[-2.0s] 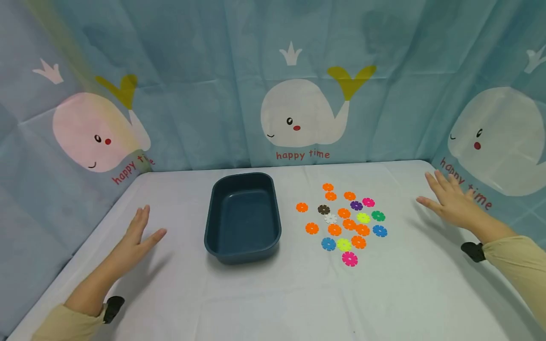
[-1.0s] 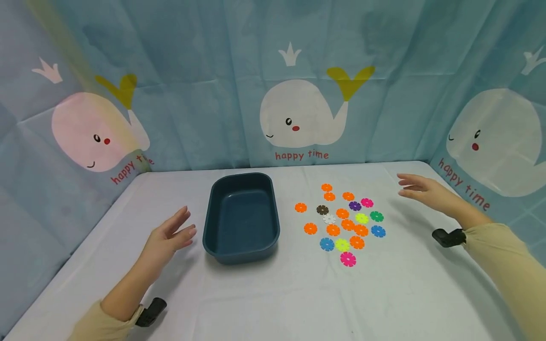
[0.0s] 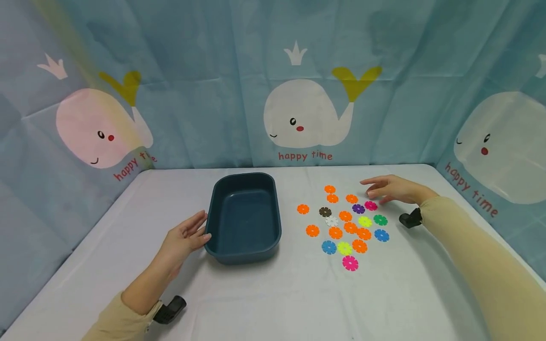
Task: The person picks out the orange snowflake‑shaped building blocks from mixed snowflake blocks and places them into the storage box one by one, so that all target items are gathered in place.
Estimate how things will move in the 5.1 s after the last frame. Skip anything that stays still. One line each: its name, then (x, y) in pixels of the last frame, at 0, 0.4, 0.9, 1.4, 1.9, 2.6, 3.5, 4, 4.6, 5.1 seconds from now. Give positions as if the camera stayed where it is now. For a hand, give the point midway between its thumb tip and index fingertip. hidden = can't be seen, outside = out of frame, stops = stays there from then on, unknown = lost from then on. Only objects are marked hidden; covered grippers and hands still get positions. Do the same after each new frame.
orange snowflake block: (352, 199) (352, 199) (352, 199) (352, 198) (354, 197) (355, 190) (337, 189) (324, 188) (307, 185) (288, 186)
left hand: (200, 224) (201, 225) (202, 223) (202, 223) (203, 223) (202, 223) (200, 211) stops
right hand: (361, 191) (350, 197) (346, 200) (348, 200) (352, 199) (352, 190) (335, 187) (323, 187) (306, 181) (286, 183)

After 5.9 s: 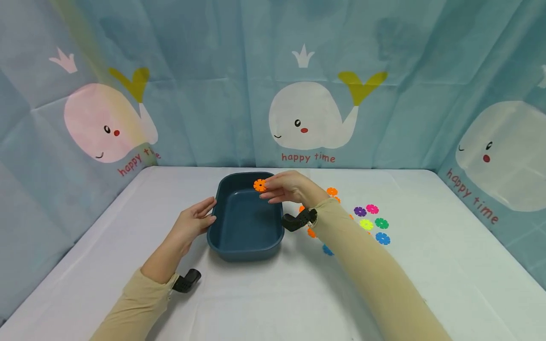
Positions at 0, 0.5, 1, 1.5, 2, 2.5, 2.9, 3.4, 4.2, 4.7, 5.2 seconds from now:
orange snowflake block: (260, 186) (245, 183) (234, 189) (235, 193) (234, 197) (235, 201) stops
right hand: (258, 184) (242, 184) (232, 190) (233, 195) (233, 197) (231, 199) (231, 201) (231, 194) (263, 193) (294, 212) (309, 230)

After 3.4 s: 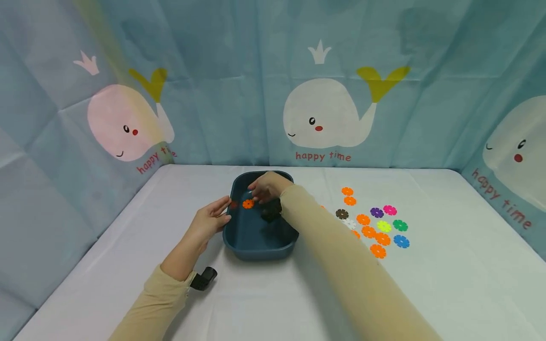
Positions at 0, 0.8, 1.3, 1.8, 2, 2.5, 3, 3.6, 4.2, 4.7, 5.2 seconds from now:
orange snowflake block: (328, 233) (328, 233) (328, 233) (328, 233) (328, 233) (329, 232) (329, 229) (326, 219) (304, 211) (280, 195) (256, 188)
right hand: (245, 193) (277, 193) (308, 213) (324, 231) (324, 235) (325, 236) (325, 232) (323, 222) (300, 213) (276, 199) (251, 189)

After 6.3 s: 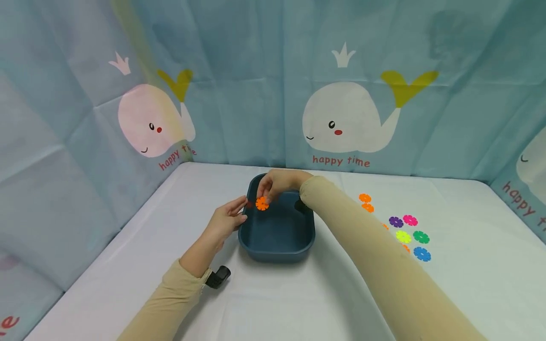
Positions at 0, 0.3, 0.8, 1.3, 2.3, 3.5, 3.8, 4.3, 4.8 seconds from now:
orange snowflake block: (262, 204) (260, 216) (261, 222) (261, 220) (262, 214) stops
right hand: (257, 202) (255, 213) (255, 220) (256, 214) (255, 212) (299, 192) (325, 203) (365, 230) (392, 248)

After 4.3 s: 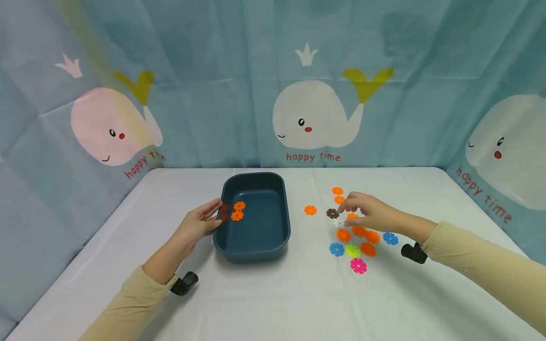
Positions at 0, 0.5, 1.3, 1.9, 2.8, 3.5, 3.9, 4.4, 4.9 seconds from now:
orange snowflake block: (372, 237) (372, 237) (372, 237) (373, 238) (374, 234) (358, 234) (357, 233) (357, 229) (348, 217)
right hand: (338, 222) (363, 237) (369, 241) (369, 242) (371, 239) (352, 234) (349, 237) (354, 230) (345, 216)

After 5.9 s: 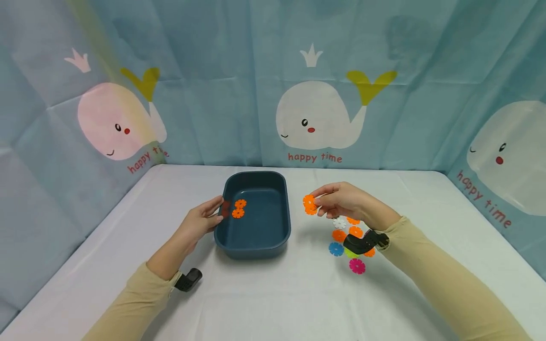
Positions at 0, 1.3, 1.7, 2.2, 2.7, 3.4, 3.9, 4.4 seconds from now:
orange snowflake block: (310, 202) (257, 204) (247, 200) (245, 216) (240, 225) stops
right hand: (307, 201) (253, 201) (242, 199) (240, 213) (237, 220) (237, 213) (249, 198) (277, 200)

